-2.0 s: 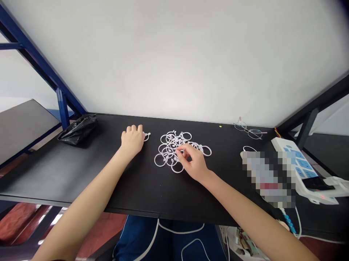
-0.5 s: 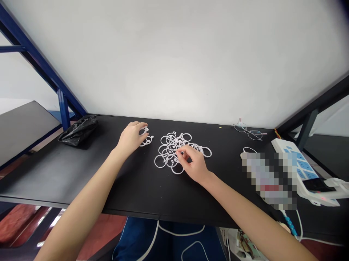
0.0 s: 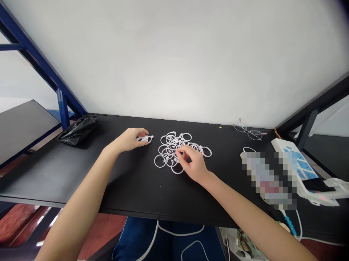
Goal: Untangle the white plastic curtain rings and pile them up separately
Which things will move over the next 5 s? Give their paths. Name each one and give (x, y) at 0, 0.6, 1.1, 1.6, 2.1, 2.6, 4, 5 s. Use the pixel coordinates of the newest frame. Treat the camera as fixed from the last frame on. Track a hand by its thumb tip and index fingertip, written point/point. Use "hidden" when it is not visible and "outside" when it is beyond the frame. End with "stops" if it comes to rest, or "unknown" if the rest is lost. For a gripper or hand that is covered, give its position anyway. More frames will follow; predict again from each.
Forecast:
small bunch of white curtain rings: (145, 138) (144, 139) (146, 137) (146, 137) (136, 135) (136, 135) (137, 135) (132, 138)
white plastic curtain ring: (160, 161) (160, 161) (160, 161) (160, 161) (160, 161) (159, 164) (161, 164) (175, 144)
left hand: (148, 142)/(148, 135) (144, 145)/(147, 139) (150, 140)/(153, 133) (151, 140)/(152, 136) (138, 137)/(137, 134) (137, 137)/(136, 135) (142, 136)/(137, 132) (169, 149)/(172, 148)
right hand: (179, 153)/(177, 157) (178, 153)/(177, 158) (178, 153)/(177, 157) (178, 153)/(177, 157) (177, 155)/(176, 158) (169, 170)/(169, 166) (175, 155)/(173, 157) (181, 149)/(179, 149)

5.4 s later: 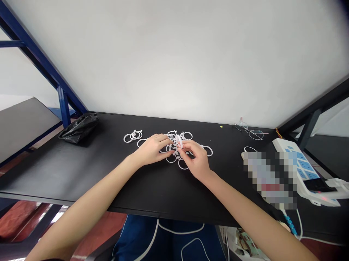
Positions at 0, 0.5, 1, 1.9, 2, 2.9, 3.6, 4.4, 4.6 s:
left hand: (174, 151)/(174, 146) (174, 150)/(172, 148) (174, 151)/(172, 150) (172, 148)/(170, 150) (173, 149)/(170, 149) (173, 147)/(171, 148) (174, 148)/(170, 152) (171, 145)/(171, 145) (170, 144)/(171, 144)
right hand: (180, 149)/(180, 151) (178, 152)/(176, 151) (180, 150)/(178, 144) (183, 147)/(178, 140) stops

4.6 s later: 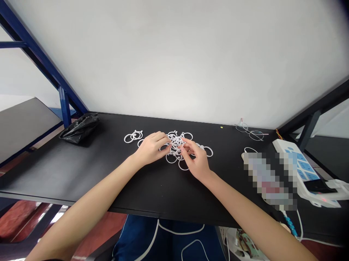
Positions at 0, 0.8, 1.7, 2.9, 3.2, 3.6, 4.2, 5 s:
white plastic curtain ring: (176, 142) (175, 141) (172, 138) (165, 136) (162, 136) (160, 138) hidden hidden
left hand: (170, 145)/(172, 145) (170, 143)/(170, 143) (167, 141)/(169, 140) (165, 137)/(168, 136) (163, 136)/(167, 136) (162, 135)/(166, 136) (160, 134)/(162, 137) (153, 138)/(155, 139)
right hand: (182, 148)/(180, 139) (182, 149)/(181, 139) (182, 149)/(182, 140) (181, 149)/(178, 146) (181, 149)/(178, 147) (181, 149)/(178, 148) stops

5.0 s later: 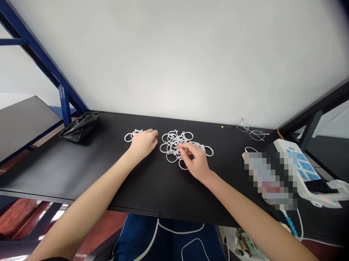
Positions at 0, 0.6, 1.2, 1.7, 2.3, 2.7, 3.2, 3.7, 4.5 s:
left hand: (153, 137)/(155, 138) (151, 138)/(153, 138) (151, 138)/(153, 138) (167, 141)/(166, 140) (168, 147)/(168, 147) (166, 147)/(166, 148) (166, 146)/(167, 148) (166, 143)/(170, 142) (164, 138)/(168, 136)

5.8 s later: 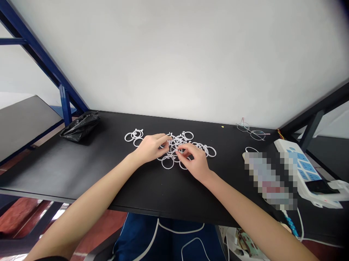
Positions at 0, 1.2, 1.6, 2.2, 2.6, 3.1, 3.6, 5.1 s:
white plastic curtain ring: hidden (174, 148) (175, 148) (172, 146) (173, 145) (171, 149) (170, 149) (166, 153)
left hand: (166, 143)/(171, 142) (168, 147)/(173, 144) (168, 150)/(177, 141) (178, 156)/(177, 144) (180, 160)/(182, 140) (179, 155)/(179, 148) (179, 152)/(175, 150) (170, 145)/(170, 156)
right hand: (179, 152)/(178, 151) (179, 153)/(176, 151) (182, 151)/(179, 149) (184, 151)/(182, 149) (183, 152)/(183, 150) (182, 153)/(181, 152) (179, 155)/(178, 154) (174, 160)/(176, 168)

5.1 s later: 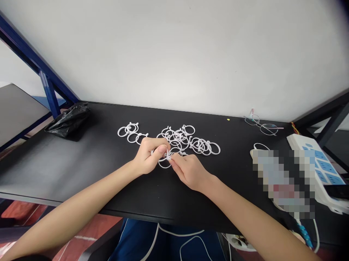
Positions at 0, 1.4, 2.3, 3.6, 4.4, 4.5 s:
white plastic curtain ring: (161, 154) (161, 154) (161, 154) (164, 154) (167, 150) (168, 149)
left hand: (165, 145)/(167, 156) (168, 143)/(166, 158) (168, 143)/(167, 159) (178, 154)/(174, 157) (180, 153)/(178, 153) (179, 153)/(177, 152)
right hand: (171, 161)/(174, 169) (171, 162)/(174, 171) (171, 163)/(174, 171) (171, 162)/(170, 166) (176, 159)/(167, 161) (177, 159)/(171, 162)

